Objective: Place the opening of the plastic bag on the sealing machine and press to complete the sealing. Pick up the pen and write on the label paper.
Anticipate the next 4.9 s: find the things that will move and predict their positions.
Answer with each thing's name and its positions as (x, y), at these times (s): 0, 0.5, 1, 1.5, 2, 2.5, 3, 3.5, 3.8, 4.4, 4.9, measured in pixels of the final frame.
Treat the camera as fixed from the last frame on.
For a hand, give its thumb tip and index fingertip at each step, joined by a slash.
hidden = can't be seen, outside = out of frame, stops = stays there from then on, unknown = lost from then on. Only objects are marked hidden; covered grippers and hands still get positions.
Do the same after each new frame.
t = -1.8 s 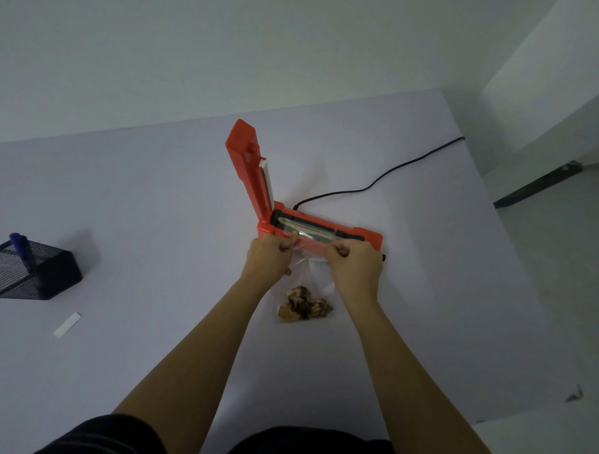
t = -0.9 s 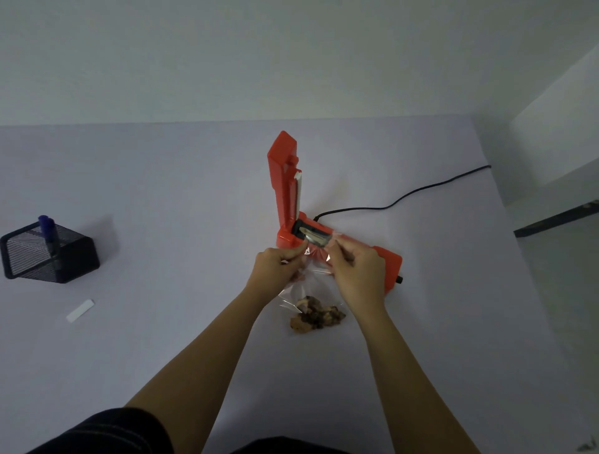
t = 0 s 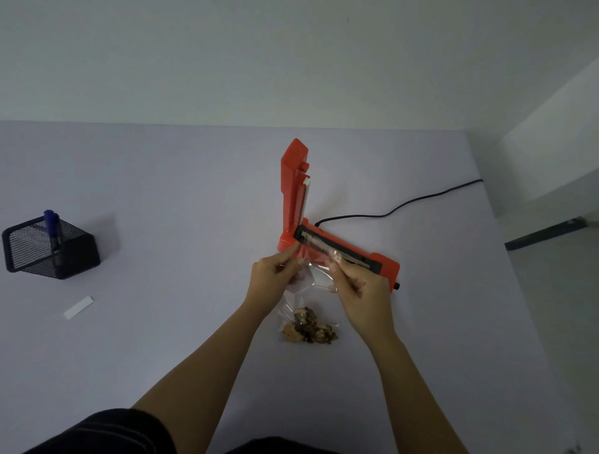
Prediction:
clear plastic bag of dried pieces: (311, 300) (268, 325) (199, 346) (192, 350) (194, 351) (189, 348) (188, 347) (189, 352) (161, 371) stops
left hand: (298, 259)/(300, 248) (234, 293)/(239, 298) (178, 293)/(178, 302) (187, 289)/(182, 298) (193, 312)/(188, 314) (177, 305)/(176, 300) (181, 309)/(187, 312) (180, 309)/(173, 319) (153, 282)/(150, 272) outside outside/(20, 251)
right hand: (334, 263)/(330, 261) (287, 348)/(284, 337) (226, 355)/(228, 354) (221, 336)/(232, 335) (229, 325)/(234, 326) (226, 313)/(240, 302) (228, 309)/(224, 314) (229, 311)/(239, 305) (223, 281)/(241, 269) (76, 210)/(89, 201) (30, 216)/(39, 209)

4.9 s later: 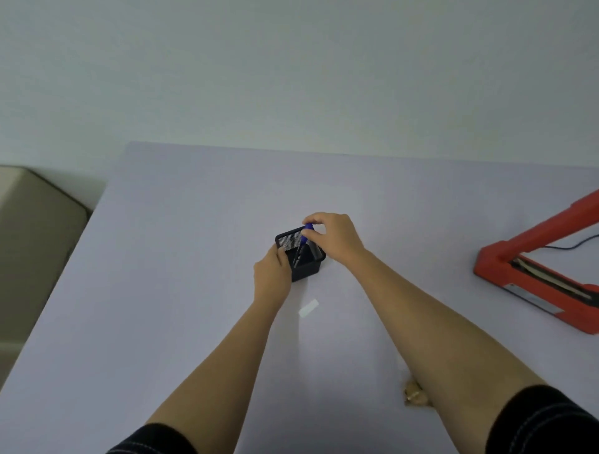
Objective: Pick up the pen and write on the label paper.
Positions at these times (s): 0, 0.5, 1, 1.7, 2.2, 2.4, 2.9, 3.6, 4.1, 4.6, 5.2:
blue marker pen: (301, 245) (340, 218) (370, 239) (375, 291) (364, 299) (357, 299) (350, 301) (366, 302) (364, 302) (362, 300) (347, 297)
left hand: (277, 249)/(286, 256) (312, 248)/(311, 241) (341, 269)/(340, 283) (256, 322)/(255, 319) (270, 332)/(264, 322) (310, 329)/(302, 319) (310, 318)/(304, 315) (310, 322)/(303, 318) (307, 317)/(303, 322) (304, 320)/(303, 316) (302, 312)/(294, 298)
right hand: (306, 229)/(305, 223) (360, 188)/(357, 186) (370, 214)/(357, 245) (346, 274)/(358, 291) (327, 287)/(334, 300) (322, 287)/(328, 298) (317, 291)/(324, 300) (333, 290)/(338, 300) (332, 289)/(336, 299) (329, 288)/(334, 298) (318, 286)/(323, 300)

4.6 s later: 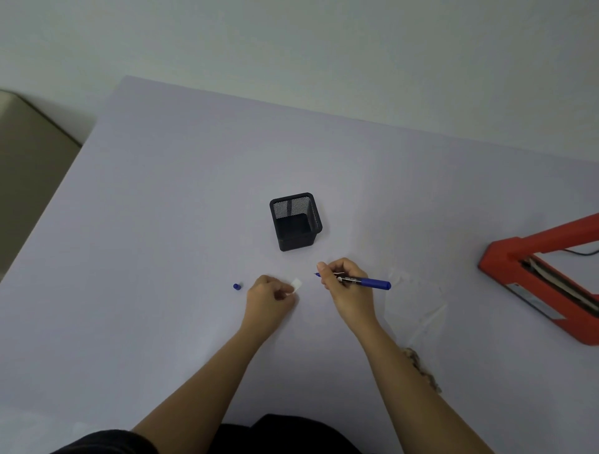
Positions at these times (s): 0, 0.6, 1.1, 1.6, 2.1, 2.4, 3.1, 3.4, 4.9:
blue marker pen: (354, 280) (339, 275) (326, 282) (329, 285) stops
left hand: (291, 292)/(291, 287) (290, 283)/(284, 268) (269, 310)/(271, 284) (272, 310)/(277, 279) stops
right hand: (321, 263)/(325, 274) (309, 260)/(313, 275) (304, 265)/(309, 282) (306, 267)/(311, 286) stops

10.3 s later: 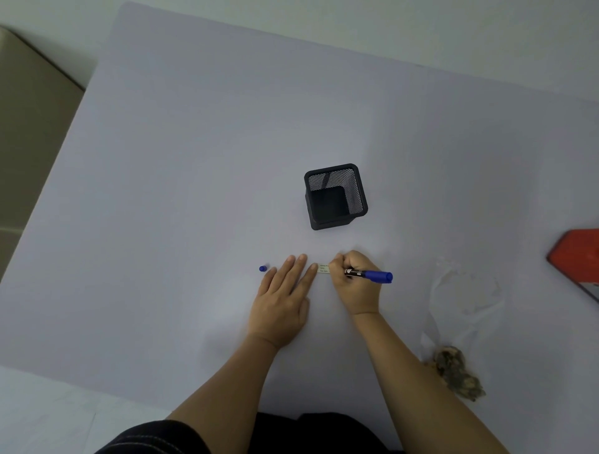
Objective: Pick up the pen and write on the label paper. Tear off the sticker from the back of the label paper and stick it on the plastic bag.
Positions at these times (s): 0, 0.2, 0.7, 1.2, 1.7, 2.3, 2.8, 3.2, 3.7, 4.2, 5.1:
blue marker pen: (363, 274) (365, 274) (420, 255) (426, 262) (456, 254) (458, 265) (456, 258) (435, 227) (364, 172) (343, 189) (343, 189)
small blue pen cap: (263, 269) (263, 269) (263, 269) (295, 265) (351, 259) (381, 267) (383, 266) (367, 238) (331, 198) hidden hidden
small white label sticker: (324, 269) (324, 269) (324, 269) (324, 269) (324, 269) (324, 269) (324, 269) (324, 269) (324, 269) (324, 269) (335, 278)
left hand: (301, 294)/(309, 264) (301, 293)/(308, 264) (300, 295)/(307, 262) (270, 272)/(271, 261) (337, 256)/(343, 251) (367, 264)/(374, 260) (371, 254)/(378, 273) (354, 226)/(366, 236) (295, 182)/(283, 162) (288, 188)/(280, 167) (323, 276)/(321, 277)
right hand: (339, 253)/(343, 273) (341, 252)/(344, 272) (390, 230)/(383, 247) (400, 244)/(397, 250) (432, 244)/(434, 244) (433, 257)/(432, 249) (417, 252)/(424, 250) (412, 218)/(424, 206) (385, 154)/(384, 140) (362, 180)/(388, 150) (338, 278)/(340, 279)

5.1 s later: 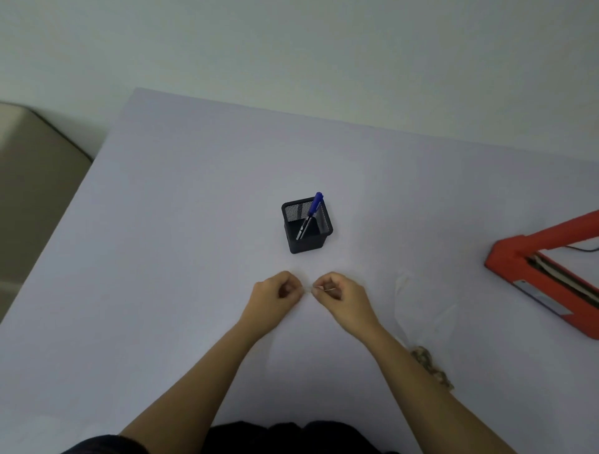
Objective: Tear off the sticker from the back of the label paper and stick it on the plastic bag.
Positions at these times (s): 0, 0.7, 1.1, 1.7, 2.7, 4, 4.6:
small white label sticker: (310, 288) (343, 288) (354, 295) (357, 293) (355, 295) (350, 316) (283, 306)
left hand: (300, 288)/(299, 290) (322, 283)/(335, 289) (335, 293)/(349, 296) (317, 295)/(337, 293) (334, 296)/(335, 290) (358, 315)/(357, 313) (268, 308)/(269, 311)
right hand: (313, 288)/(314, 289) (354, 289)/(353, 279) (363, 294)/(362, 285) (369, 296)/(371, 289) (360, 301)/(365, 294) (355, 307)/(358, 304) (319, 298)/(322, 295)

